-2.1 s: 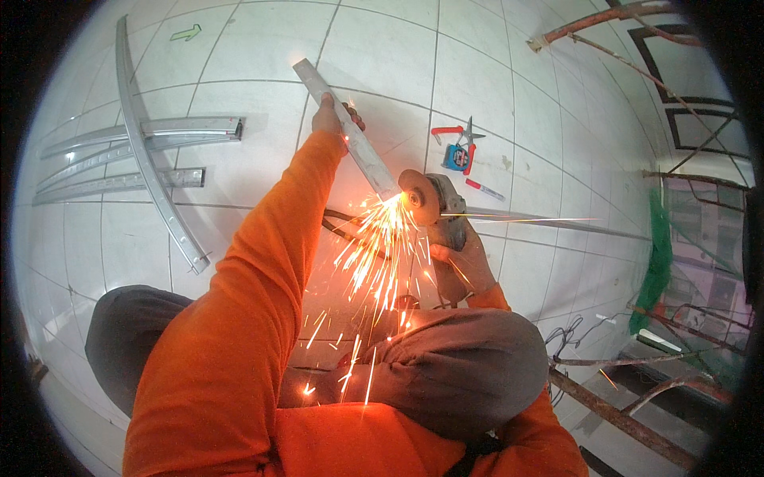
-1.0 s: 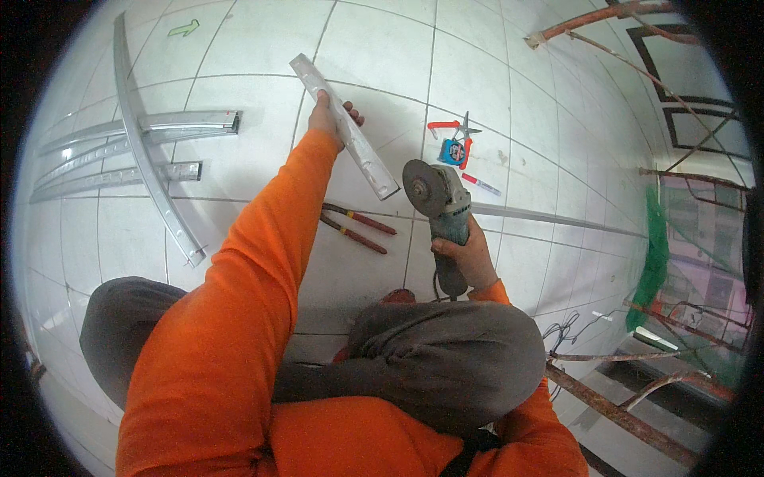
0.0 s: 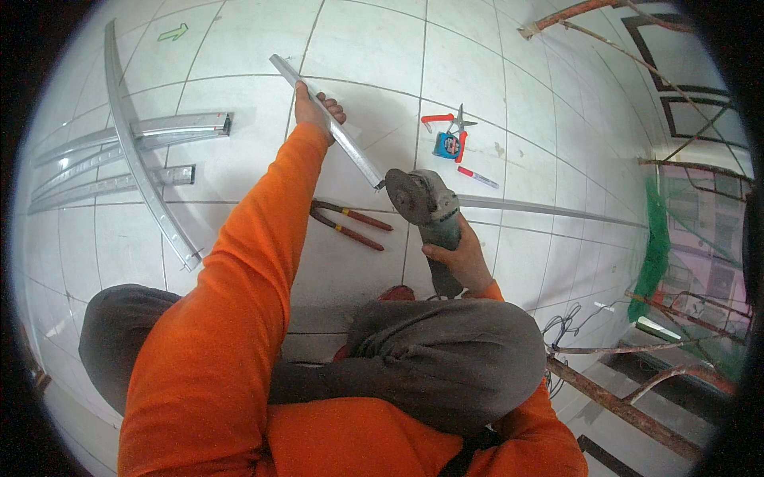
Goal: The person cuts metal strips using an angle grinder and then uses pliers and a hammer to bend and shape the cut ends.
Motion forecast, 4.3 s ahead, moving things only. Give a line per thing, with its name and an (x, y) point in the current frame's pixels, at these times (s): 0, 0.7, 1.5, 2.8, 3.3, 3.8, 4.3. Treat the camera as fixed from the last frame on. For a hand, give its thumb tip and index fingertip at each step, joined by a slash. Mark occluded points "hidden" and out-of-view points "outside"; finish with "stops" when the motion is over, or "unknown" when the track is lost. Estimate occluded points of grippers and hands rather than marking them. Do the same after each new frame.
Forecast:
angle grinder: (437, 221) (434, 221) (435, 220) (433, 213) (435, 211) (437, 212) (452, 213)
right hand: (425, 248)/(438, 212) (423, 247)/(434, 210) (425, 248)/(436, 212) (420, 238)/(428, 196) (419, 236)/(428, 199) (425, 241)/(437, 205) (441, 238)/(454, 210)

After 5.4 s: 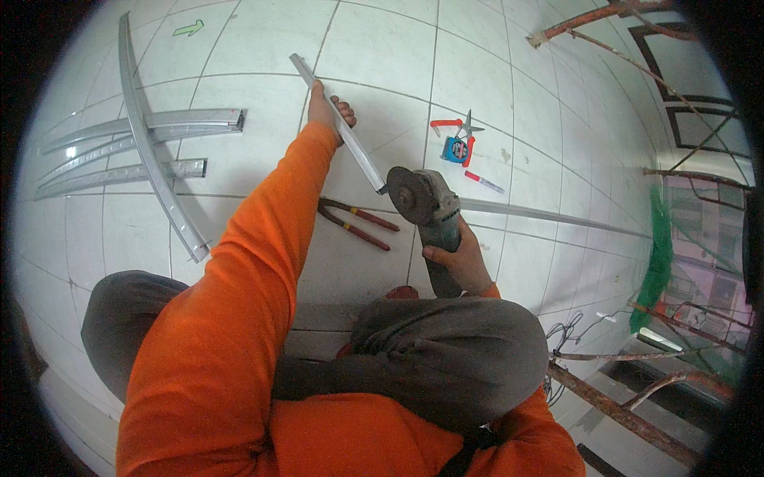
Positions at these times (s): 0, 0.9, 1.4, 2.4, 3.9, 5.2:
short silver metal strip: (341, 124) (344, 124) (340, 123) (298, 86) (160, 22) (165, 18)
angle grinder: (438, 221) (436, 213) (450, 213) (509, 268) (511, 264) (517, 256)
blue tape measure: (455, 150) (455, 150) (455, 150) (455, 150) (455, 150) (421, 159)
left hand: (312, 81)/(332, 101) (319, 82)/(338, 104) (311, 81)/(331, 101) (284, 41)/(302, 57) outside unknown
right hand: (426, 250)/(439, 213) (423, 242)/(433, 204) (436, 242)/(456, 205) (522, 268)/(502, 258) (506, 270)/(518, 277) (394, 182)/(410, 156)

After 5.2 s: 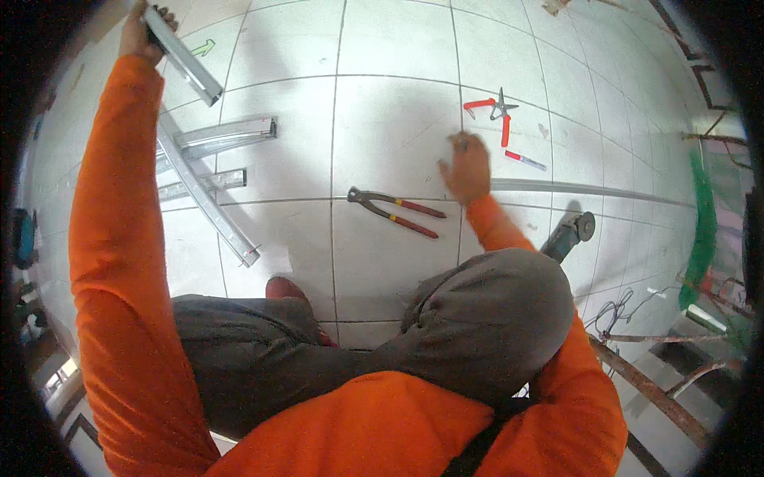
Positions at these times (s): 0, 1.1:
pincer pliers with red and yellow handles: (393, 210) (321, 78)
right hand: (437, 169)/(449, 141) (299, 112)/(289, 87)

